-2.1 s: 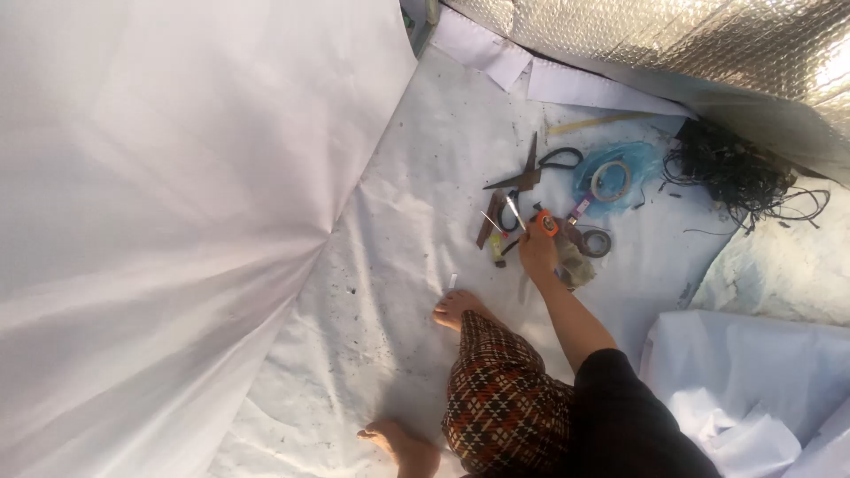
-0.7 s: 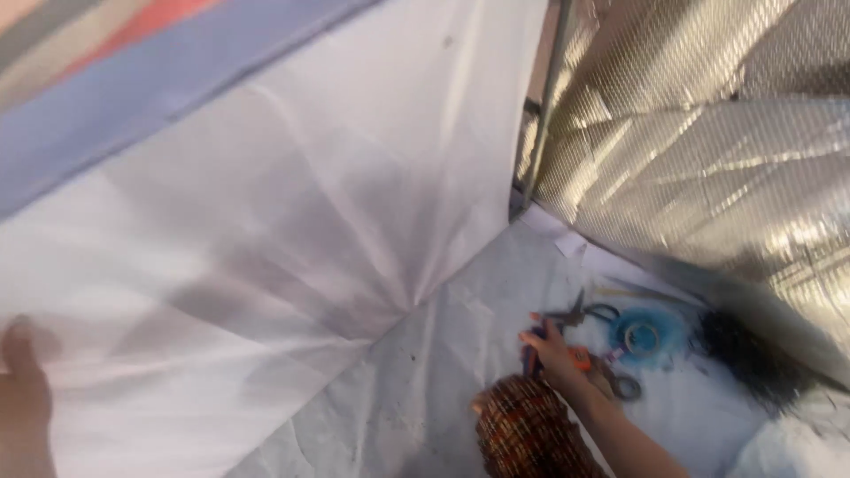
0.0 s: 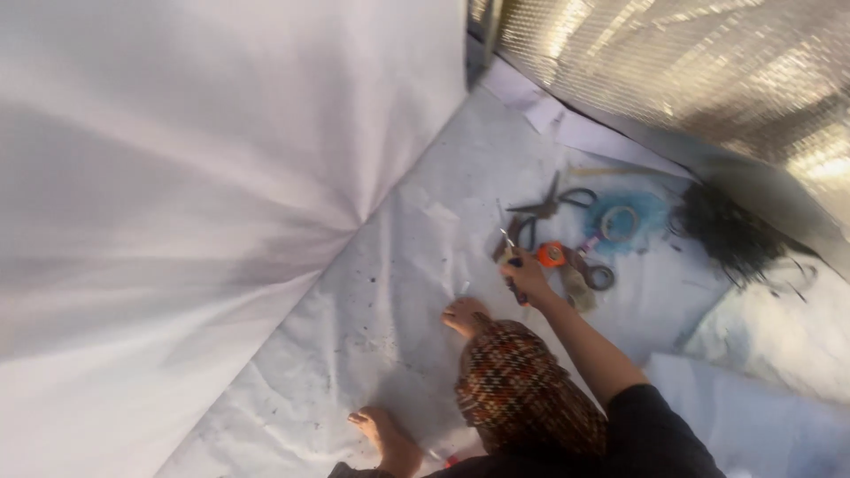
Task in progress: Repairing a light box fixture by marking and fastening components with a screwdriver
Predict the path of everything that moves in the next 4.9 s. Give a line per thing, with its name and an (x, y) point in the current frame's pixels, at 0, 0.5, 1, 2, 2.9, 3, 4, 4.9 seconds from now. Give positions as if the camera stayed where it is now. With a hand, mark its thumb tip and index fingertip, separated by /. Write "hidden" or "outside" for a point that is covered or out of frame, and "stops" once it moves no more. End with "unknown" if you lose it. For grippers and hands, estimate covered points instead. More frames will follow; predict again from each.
screwdriver with blue and orange handle: (511, 252) (415, 173) (60, 116) outside outside outside outside outside
left hand: (363, 421)/(351, 428) outside outside outside unknown
right hand: (502, 269)/(505, 253) (415, 203)/(410, 191) outside outside outside outside outside outside

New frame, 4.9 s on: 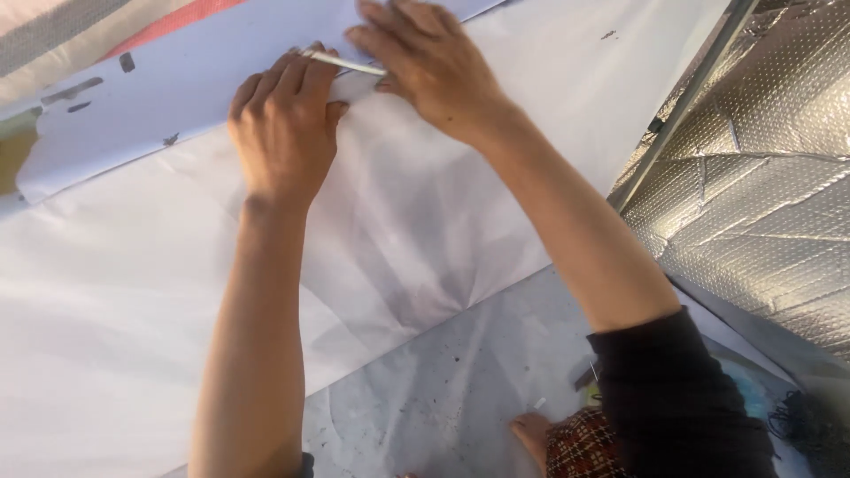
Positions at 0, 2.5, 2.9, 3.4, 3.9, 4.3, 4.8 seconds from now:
screwdriver with blue and orange handle: (380, 72) (580, 4) (278, 127) (215, 157) (249, 130) (313, 98) (299, 115)
left hand: (355, 87)/(330, 58) (230, 154)/(162, 83) (163, 184)/(131, 147) (178, 156)/(125, 142) (180, 166)/(166, 128) (199, 147)/(168, 132) (264, 139)/(237, 103)
right hand: (373, 84)/(361, 36) (562, 12)/outside (284, 112)/(237, 74) (195, 139)/(197, 110) (224, 134)/(229, 94) (310, 113)/(286, 66) (274, 115)/(283, 77)

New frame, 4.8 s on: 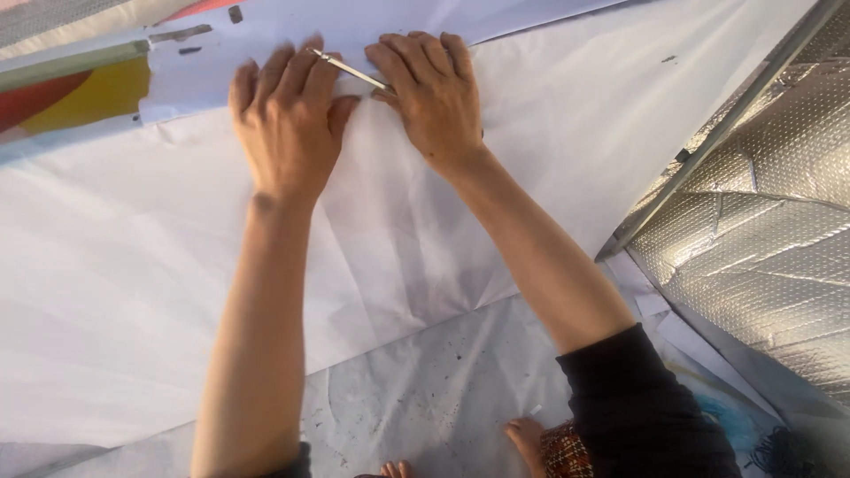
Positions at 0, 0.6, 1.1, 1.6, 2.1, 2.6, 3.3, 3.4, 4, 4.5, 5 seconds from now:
screwdriver with blue and orange handle: (382, 86) (417, 76) (418, 73) (434, 72) (440, 69) (438, 68) (353, 90) (350, 90) (355, 91) (367, 93) (364, 84)
left hand: (363, 99)/(333, 65) (354, 103)/(329, 65) (337, 104)/(325, 70) (187, 156)/(140, 117) (264, 136)/(218, 101) (313, 121)/(271, 88) (179, 129)/(138, 105) (94, 162)/(24, 133) (83, 186)/(3, 160) (103, 177)/(5, 156) (191, 132)/(116, 98)
right hand: (361, 82)/(375, 48) (404, 81)/(413, 45) (412, 89)/(404, 44) (424, 77)/(417, 47) (429, 77)/(422, 40) (425, 78)/(425, 44) (348, 98)/(328, 59) (344, 99)/(326, 61) (345, 92)/(327, 63) (345, 105)/(338, 76) (354, 86)/(336, 66)

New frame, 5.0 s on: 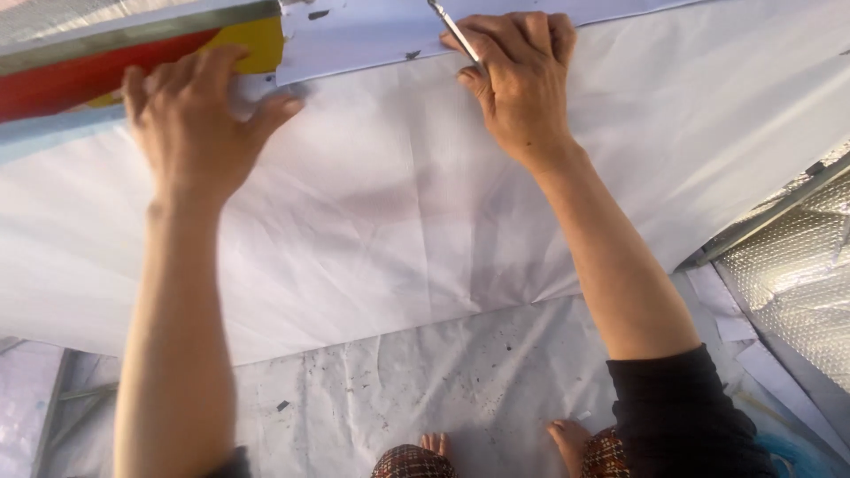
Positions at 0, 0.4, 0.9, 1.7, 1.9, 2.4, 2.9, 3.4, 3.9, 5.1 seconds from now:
screwdriver with blue and orange handle: (474, 57) (480, 65) (326, 93) (335, 91) (339, 88) (336, 89) (346, 90) (347, 90) (341, 89) (333, 93)
left hand: (299, 95)/(236, 56) (297, 111)/(248, 44) (322, 115)/(253, 89) (266, 131)/(185, 115) (271, 126)/(193, 99) (193, 138)/(119, 85) (120, 139)/(55, 106) (137, 144)/(35, 95) (184, 111)/(157, 88) (296, 89)/(264, 74)
right hand: (463, 58)/(449, 37) (459, 63)/(449, 34) (344, 94)/(325, 68) (344, 86)/(316, 62) (347, 92)/(319, 59) (343, 95)/(317, 63) (341, 89)/(321, 59) (343, 92)/(319, 58) (333, 83)/(319, 59) (343, 88)/(311, 61)

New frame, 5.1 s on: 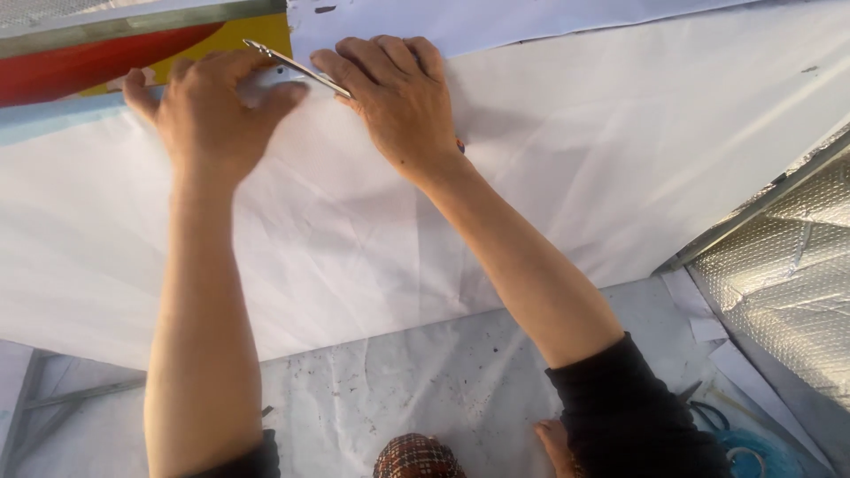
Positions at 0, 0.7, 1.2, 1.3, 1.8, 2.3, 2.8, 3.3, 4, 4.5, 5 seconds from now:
screwdriver with blue and orange handle: (343, 92) (410, 121) (538, 48) (536, 46) (543, 48) (581, 25) (526, 72) (534, 60) (438, 58) (437, 65) (605, 53)
left hand: (305, 86)/(273, 71) (313, 83)/(291, 62) (486, 67)/(494, 8) (492, 64)/(507, 23) (501, 50)/(502, 31) (456, 43)/(471, 46) (434, 35)/(444, 25) (373, 34)/(355, 60) (301, 81)/(337, 71) (423, 81)/(407, 45) (334, 93)/(300, 75)
right hand: (351, 88)/(325, 59) (421, 104)/(394, 69) (526, 56)/(522, 17) (527, 58)/(524, 20) (535, 60)/(533, 20) (574, 41)/(573, 22) (532, 52)/(508, 36) (526, 57)/(520, 41) (436, 68)/(426, 38) (439, 69)/(426, 38) (597, 59)/(598, 20)

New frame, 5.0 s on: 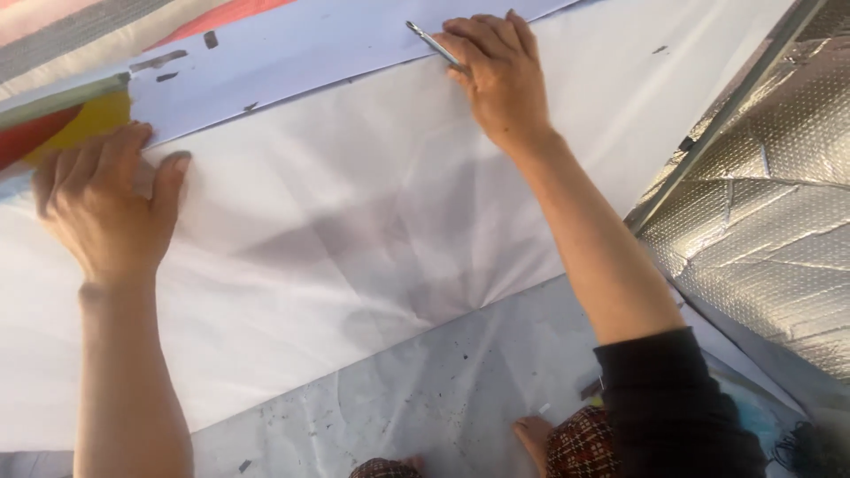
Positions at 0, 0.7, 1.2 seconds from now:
screwdriver with blue and orange handle: (457, 64) (444, 69) (543, 32)
left hand: (178, 151)/(146, 138) (424, 83)/(405, 50) (415, 85)/(398, 50)
right hand: (455, 69)/(438, 36) (444, 67)/(430, 37) (536, 41)/(535, 2)

